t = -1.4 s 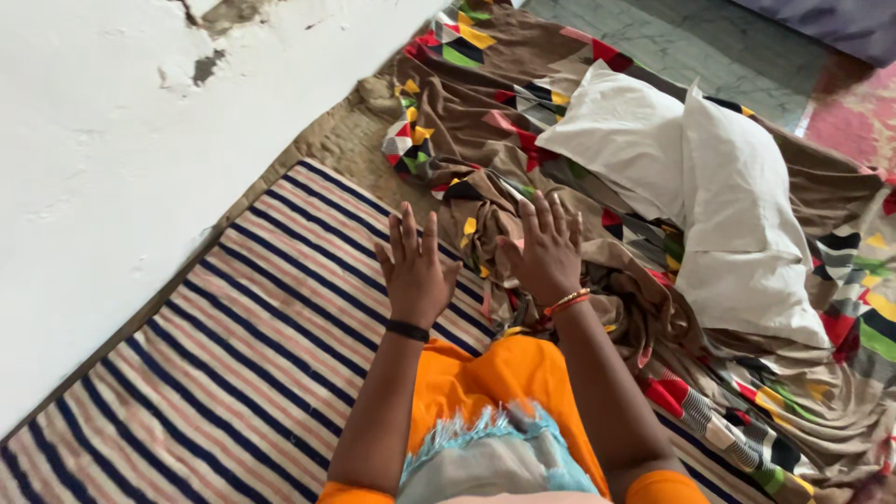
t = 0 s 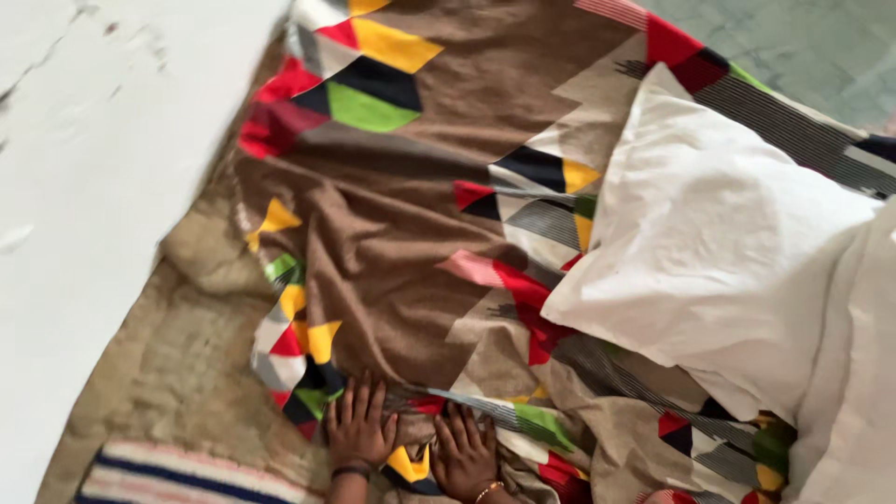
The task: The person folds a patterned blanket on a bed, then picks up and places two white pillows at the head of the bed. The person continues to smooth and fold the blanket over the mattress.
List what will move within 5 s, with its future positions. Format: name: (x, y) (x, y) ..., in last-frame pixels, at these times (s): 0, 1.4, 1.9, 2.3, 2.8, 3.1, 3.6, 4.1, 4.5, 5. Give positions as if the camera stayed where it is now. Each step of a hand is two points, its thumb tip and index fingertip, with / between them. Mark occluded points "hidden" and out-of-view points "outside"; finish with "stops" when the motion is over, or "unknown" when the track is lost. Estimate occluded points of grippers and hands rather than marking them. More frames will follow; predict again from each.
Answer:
brown patterned blanket: (518, 294) (669, 354) (686, 410) (685, 443) (694, 445) (667, 434) (680, 449) (685, 450) (683, 479) (667, 473)
left hand: (395, 415)/(380, 378) (416, 421)/(424, 384) (450, 436)/(421, 403) (447, 458)/(451, 426) (372, 499)/(334, 469) outside/(321, 480) outside/(324, 479) outside/(324, 497) (336, 499)/(336, 475) outside/(247, 503)
right hand: (434, 448)/(438, 416) (490, 439)/(490, 426) outside outside outside outside outside outside outside outside

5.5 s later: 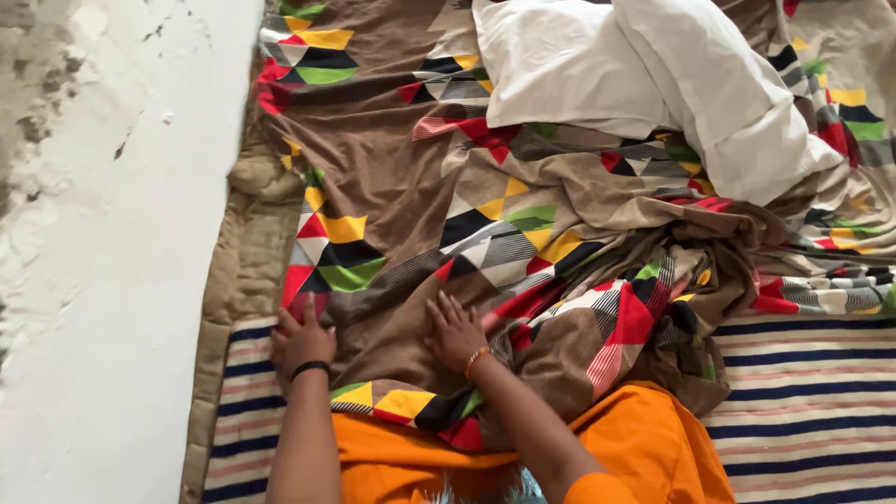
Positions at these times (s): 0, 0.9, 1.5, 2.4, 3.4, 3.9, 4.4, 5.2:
brown patterned blanket: (553, 203) (503, 232) (443, 263) (392, 264) (363, 275) (365, 253) (375, 223) (362, 235)
left hand: (335, 331)/(306, 299) (235, 380)/(219, 365) (231, 401)/(200, 387) (230, 400)/(200, 388) (228, 411)/(199, 396) (226, 393)/(192, 377) (225, 381)/(196, 367) (238, 392)/(205, 379)
right hand: (427, 340)/(433, 302) (404, 372)/(404, 358) (360, 407)/(351, 377) (285, 337)/(291, 307) (220, 347)/(239, 345) (215, 336)/(196, 315) (235, 337)/(209, 313) (242, 349)/(218, 322)

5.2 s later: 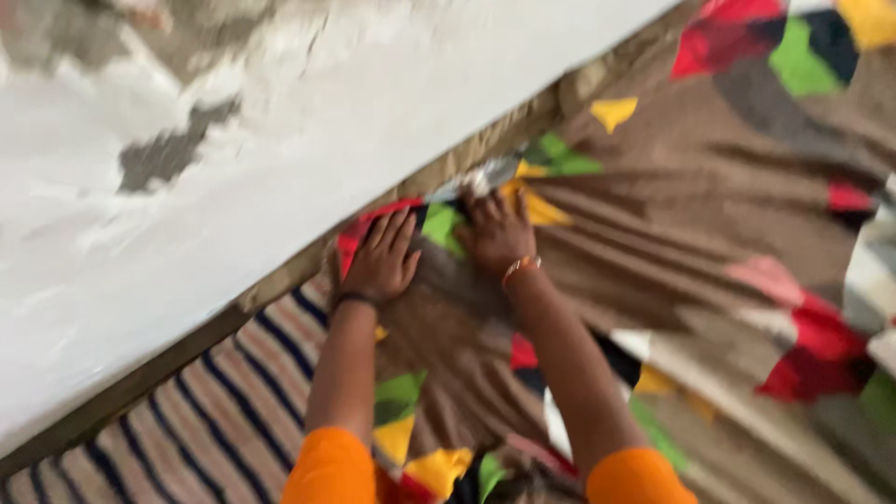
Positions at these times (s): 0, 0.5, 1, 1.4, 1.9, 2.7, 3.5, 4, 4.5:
brown patterned blanket: (672, 280) (616, 340) (631, 323) (640, 304) (662, 287) (688, 302) (688, 307) (705, 366) (766, 448)
left hand: (417, 253)/(410, 217) (377, 340)/(367, 316) (219, 287)/(215, 271) (324, 283)/(297, 255) (343, 270)/(331, 270) (395, 297)/(374, 273) (459, 386)/(399, 330) (447, 381)/(393, 327) outside/(472, 483)
right hand: (456, 228)/(468, 184) (442, 295)/(446, 276) (395, 243)/(396, 238) (445, 227)/(423, 172) (480, 183)/(485, 179) (470, 304)/(475, 252) (491, 398)/(478, 358) (502, 383)/(486, 341) (507, 412)/(515, 363)

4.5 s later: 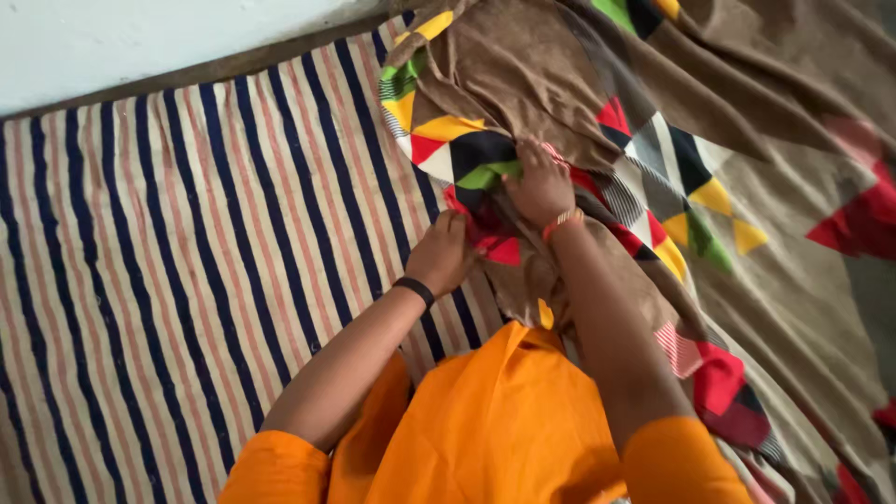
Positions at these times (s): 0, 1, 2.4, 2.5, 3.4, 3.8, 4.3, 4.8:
brown patterned blanket: (686, 203) (698, 228) (637, 274) (632, 272) (610, 313) (599, 321) (612, 357) (609, 359)
left hand: (481, 250)/(466, 210) (365, 245)/(389, 230) (342, 363)/(308, 346) (352, 372)/(329, 340) (290, 358)/(242, 321) (283, 359)/(270, 341) (317, 317)/(309, 299) (345, 278)/(331, 264)
right hand: (505, 175)/(520, 141) (371, 240)/(368, 217) (508, 312)/(523, 286) (541, 299)/(555, 271) (512, 265)/(519, 218) (537, 233)/(537, 228) (564, 211)/(567, 206) (559, 222)/(563, 208)

